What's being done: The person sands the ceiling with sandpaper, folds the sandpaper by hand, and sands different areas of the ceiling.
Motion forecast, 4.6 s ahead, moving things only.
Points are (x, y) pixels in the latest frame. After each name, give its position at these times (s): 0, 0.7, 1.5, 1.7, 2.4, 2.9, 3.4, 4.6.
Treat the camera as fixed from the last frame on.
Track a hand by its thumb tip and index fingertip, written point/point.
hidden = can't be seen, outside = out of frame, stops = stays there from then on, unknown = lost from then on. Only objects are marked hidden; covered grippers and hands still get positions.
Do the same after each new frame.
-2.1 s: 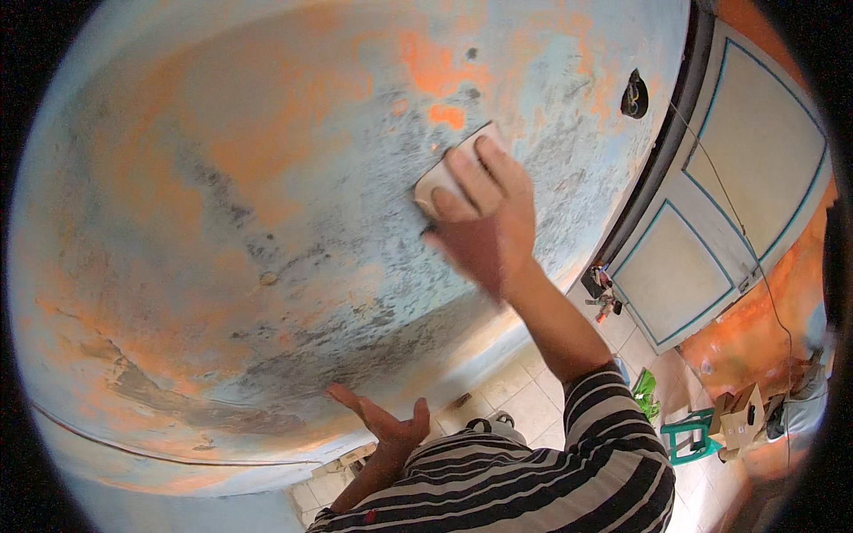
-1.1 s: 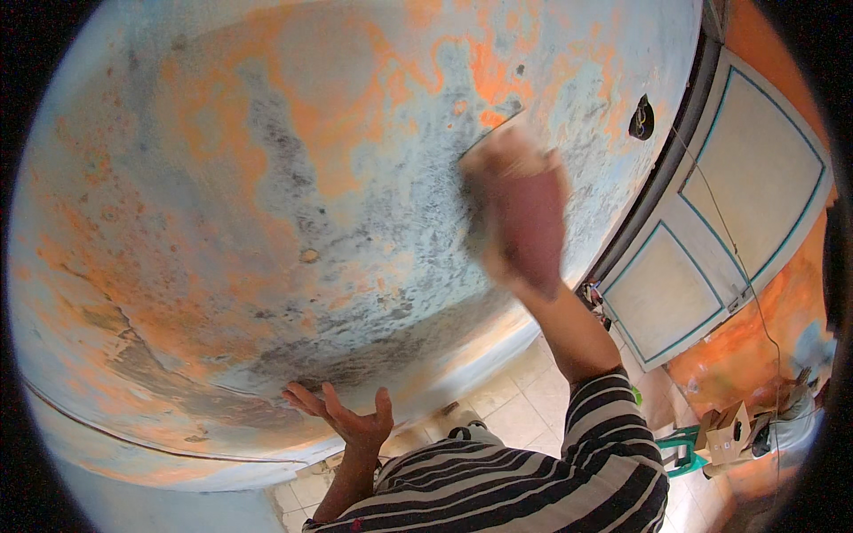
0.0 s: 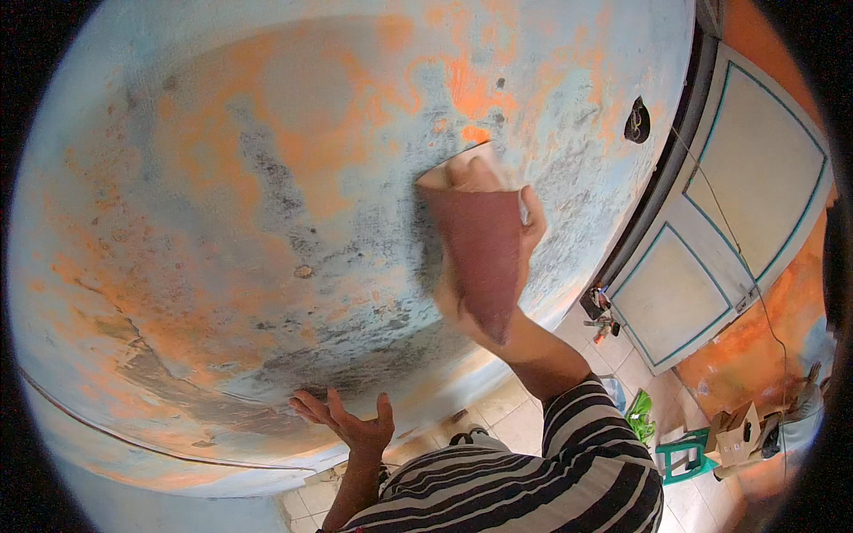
maroon sandpaper sheet: (477, 237) (540, 204) (541, 199) (518, 204) (491, 223) (512, 206) (539, 193) (498, 211)
right hand: (471, 208)/(456, 182) (465, 206)/(480, 162) (492, 202)/(487, 162) (497, 203)/(500, 163) (473, 220)/(477, 181) (493, 201)/(501, 166) (512, 190)/(518, 152) (501, 199)/(486, 168)

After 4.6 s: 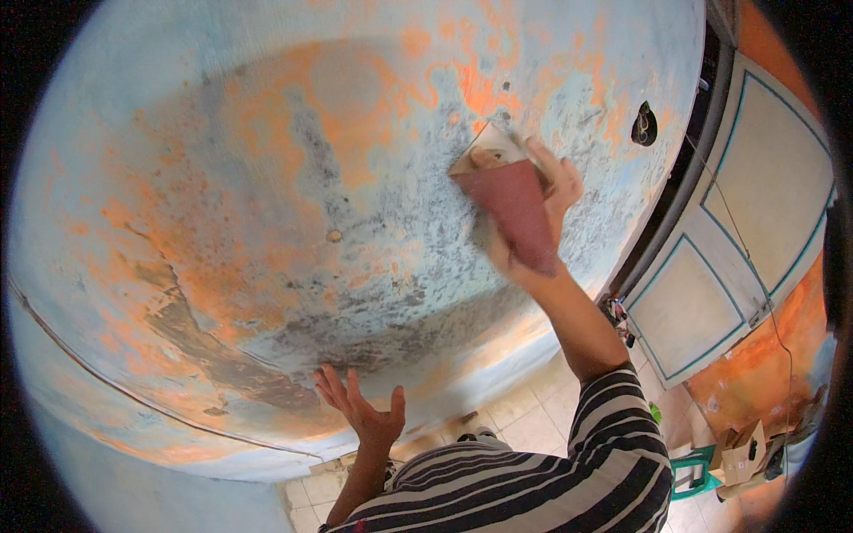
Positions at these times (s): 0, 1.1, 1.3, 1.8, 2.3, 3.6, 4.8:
maroon sandpaper sheet: (510, 200) (525, 192) (521, 181) (500, 189) (523, 191) (513, 209) (525, 230)
left hand: (397, 386)/(351, 368) (397, 382)/(349, 367) (403, 377)/(355, 365) (466, 299)/(433, 261) (516, 263)/(509, 196) (391, 294)/(363, 266) (395, 306)/(372, 279)
right hand: (514, 189)/(501, 161) (525, 181)/(514, 150) (527, 190)/(515, 160) (515, 177)/(497, 161) (514, 166)/(499, 147) (523, 192)/(501, 167) (524, 195)/(497, 174)

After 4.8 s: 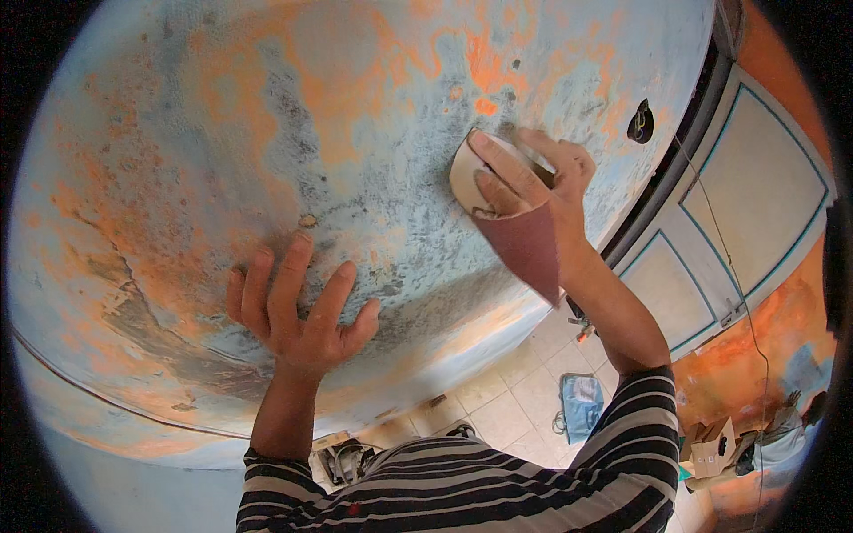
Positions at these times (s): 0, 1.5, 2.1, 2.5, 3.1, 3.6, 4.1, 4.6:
maroon sandpaper sheet: (513, 220) (539, 195) (545, 186) (558, 173) (542, 184) (535, 194) stops
right hand: (513, 183)/(488, 158) (512, 177)/(500, 134) (518, 186)/(493, 147) (511, 160)/(498, 129) (522, 165)/(504, 132) (511, 170)/(493, 136) (510, 179)/(488, 141) (512, 171)/(491, 133)

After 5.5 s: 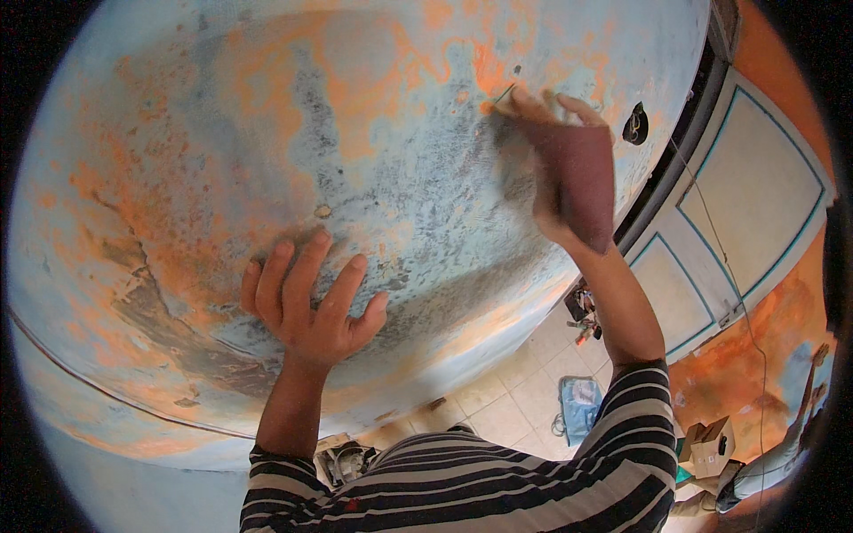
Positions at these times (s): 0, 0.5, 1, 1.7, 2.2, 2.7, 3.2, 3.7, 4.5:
maroon sandpaper sheet: (573, 163) (576, 162) (563, 162) (539, 180) (546, 172) (549, 168) (565, 164) (561, 173) (526, 185)
right hand: (512, 165)/(490, 124) (534, 156)/(507, 125) (532, 158)/(514, 133) (533, 161)/(501, 117) (519, 164)/(496, 122) (525, 162)/(497, 120) (514, 163)/(491, 123) (498, 161)/(479, 128) (462, 163)/(476, 125)

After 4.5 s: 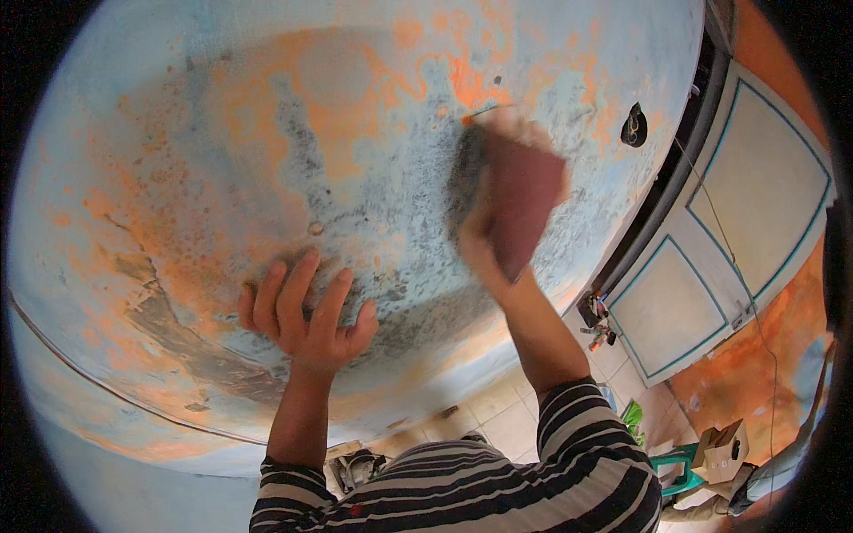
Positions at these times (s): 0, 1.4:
maroon sandpaper sheet: (520, 193) (531, 216)
right hand: (456, 174)/(467, 135) (508, 207)/(503, 185)

